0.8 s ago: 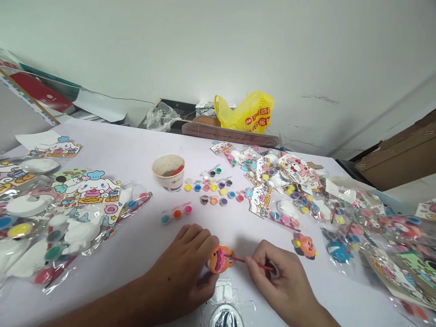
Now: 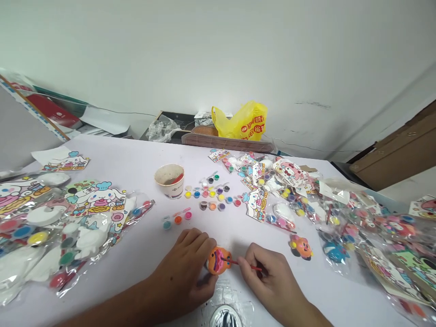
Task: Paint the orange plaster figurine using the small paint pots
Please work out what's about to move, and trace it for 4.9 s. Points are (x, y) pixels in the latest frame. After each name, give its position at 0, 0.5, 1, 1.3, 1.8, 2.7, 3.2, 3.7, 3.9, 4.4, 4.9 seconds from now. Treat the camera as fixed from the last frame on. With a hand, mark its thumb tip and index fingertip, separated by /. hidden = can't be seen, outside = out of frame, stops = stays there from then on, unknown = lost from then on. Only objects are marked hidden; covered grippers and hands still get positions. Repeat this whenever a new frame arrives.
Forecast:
orange plaster figurine with pink mouth: (219, 261) (218, 259) (219, 259) (219, 260) (219, 258) (216, 251) (215, 242) (214, 242) (213, 243) (215, 245) (216, 247)
thin red paintbrush: (242, 264) (243, 263) (243, 264) (243, 264) (249, 258) (253, 232) (245, 226) (240, 252) (235, 259) stops
left hand: (205, 274)/(216, 263) (204, 274)/(214, 260) (205, 273)/(214, 261) (205, 274)/(214, 262) (202, 273)/(214, 258) (205, 264)/(211, 250) (203, 257)/(213, 239) (205, 255)/(211, 245) (204, 257)/(210, 244) (206, 257)/(212, 245) (206, 259)/(213, 246)
right hand: (241, 259)/(260, 276) (240, 256)/(259, 274) (239, 257)/(259, 275) (239, 257)/(259, 275) (249, 251)/(262, 270) (260, 230)/(261, 248) (251, 226)/(253, 242) (243, 245)/(253, 263) (238, 252)/(253, 270) (235, 254)/(250, 270) (234, 254)/(249, 270)

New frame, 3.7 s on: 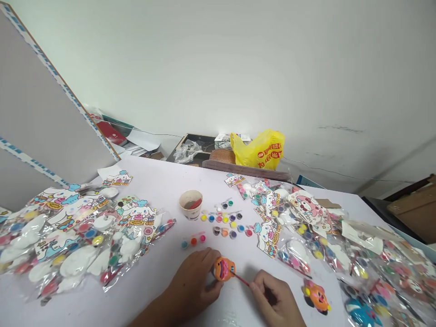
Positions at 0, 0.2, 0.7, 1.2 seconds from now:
right hand: (251, 279)/(260, 301) (245, 285)/(259, 309) (243, 286)/(257, 307) (241, 286)/(256, 307)

